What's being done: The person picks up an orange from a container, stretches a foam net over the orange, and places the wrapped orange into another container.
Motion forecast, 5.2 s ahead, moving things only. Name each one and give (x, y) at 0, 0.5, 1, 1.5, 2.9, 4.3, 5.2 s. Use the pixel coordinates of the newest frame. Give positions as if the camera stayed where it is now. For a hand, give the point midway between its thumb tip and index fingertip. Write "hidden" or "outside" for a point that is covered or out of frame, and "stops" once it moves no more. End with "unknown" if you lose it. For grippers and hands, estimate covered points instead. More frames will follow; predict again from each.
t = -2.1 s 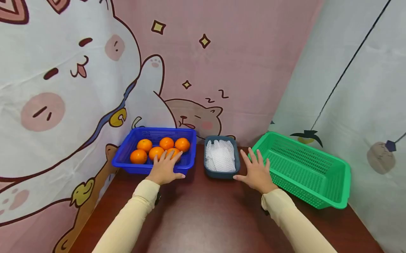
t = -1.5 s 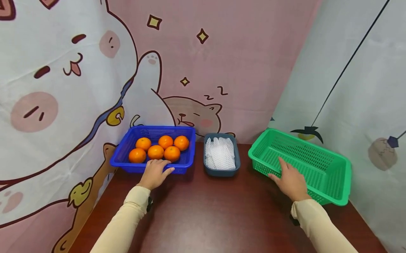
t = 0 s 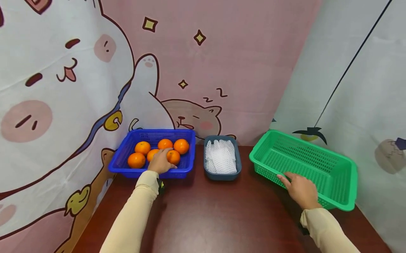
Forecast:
orange: (173, 157) (174, 158) (175, 157) (176, 157) (202, 153) (215, 193) (214, 194)
left hand: (179, 157) (179, 158) (181, 158) (182, 157) (211, 153) (223, 193) (207, 174)

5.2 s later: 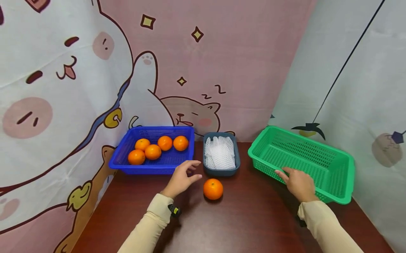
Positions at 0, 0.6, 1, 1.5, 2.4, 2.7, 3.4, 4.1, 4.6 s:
white foam net: hidden hidden hidden hidden (220, 152) (220, 152) (221, 151) (220, 158) (216, 163)
left hand: (206, 170) (184, 163) (187, 167) (187, 167) (187, 167) (186, 167) (187, 167) (207, 157) (216, 158)
right hand: (284, 171) (284, 171) (283, 171) (257, 150) (225, 152) (223, 154) (228, 149) (227, 161) (226, 165)

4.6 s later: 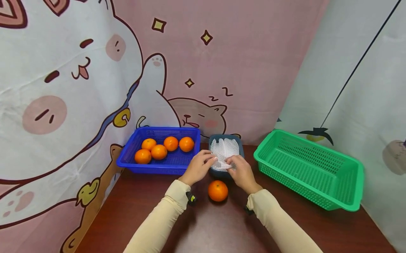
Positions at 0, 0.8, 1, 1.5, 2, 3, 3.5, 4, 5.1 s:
orange: (218, 191) (218, 191) (218, 191) (218, 191) (218, 191) (218, 191) (216, 180) (212, 161) (216, 170)
white foam net: (221, 164) (219, 164) (218, 167) (219, 173) (222, 169) (232, 165) (232, 166) (228, 168) (226, 168)
left hand: (221, 159) (223, 165) (225, 166) (224, 169) (223, 168) (225, 190) (222, 180) (215, 161) (220, 170)
right hand: (231, 167) (219, 158) (220, 158) (225, 168) (231, 166) (238, 162) (239, 163) (232, 165) (229, 163)

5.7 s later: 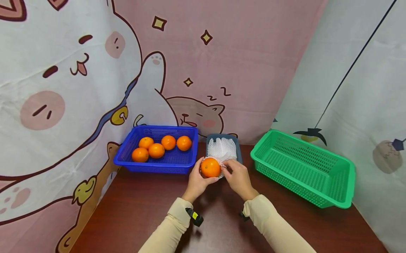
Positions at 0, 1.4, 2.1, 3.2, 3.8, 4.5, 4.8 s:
orange: (211, 168) (210, 165) (211, 164) (223, 174) (224, 177) (233, 183) (236, 183)
white foam net: (218, 168) (212, 164) (210, 165) (221, 174) (221, 176) (230, 182) (232, 182)
left hand: (215, 167) (213, 163) (210, 164) (217, 169) (223, 175) (202, 166) (193, 166)
right hand: (225, 168) (223, 173) (215, 182) (226, 171) (225, 176) (233, 182) (236, 181)

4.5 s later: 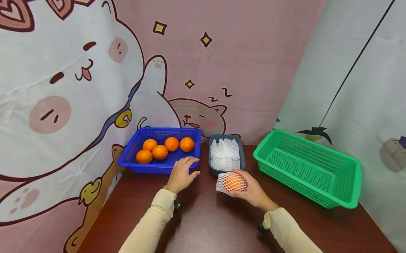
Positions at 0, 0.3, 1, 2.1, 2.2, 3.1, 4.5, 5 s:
orange: (235, 183) (237, 183) (247, 163) (277, 158) (276, 157) (275, 161) (283, 162) (283, 162)
white foam net: (232, 183) (234, 182) (245, 162) (274, 157) (273, 157) (272, 161) (283, 162) (283, 162)
left hand: (204, 166) (195, 167) stops
right hand: (235, 182) (238, 182) (250, 161) (282, 154) (281, 155) (282, 157) (282, 170) (282, 170)

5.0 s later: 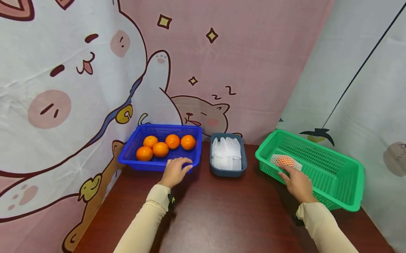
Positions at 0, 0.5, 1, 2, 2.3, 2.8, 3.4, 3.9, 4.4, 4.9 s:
orange: (188, 142) (188, 142) (189, 143) (189, 142) (190, 141) (189, 147) (192, 136) (201, 136) (213, 150) (220, 172)
left hand: (196, 164) (193, 148) (193, 139) (198, 136) (199, 139) (195, 147) (199, 136) (208, 135) (221, 149) (229, 172)

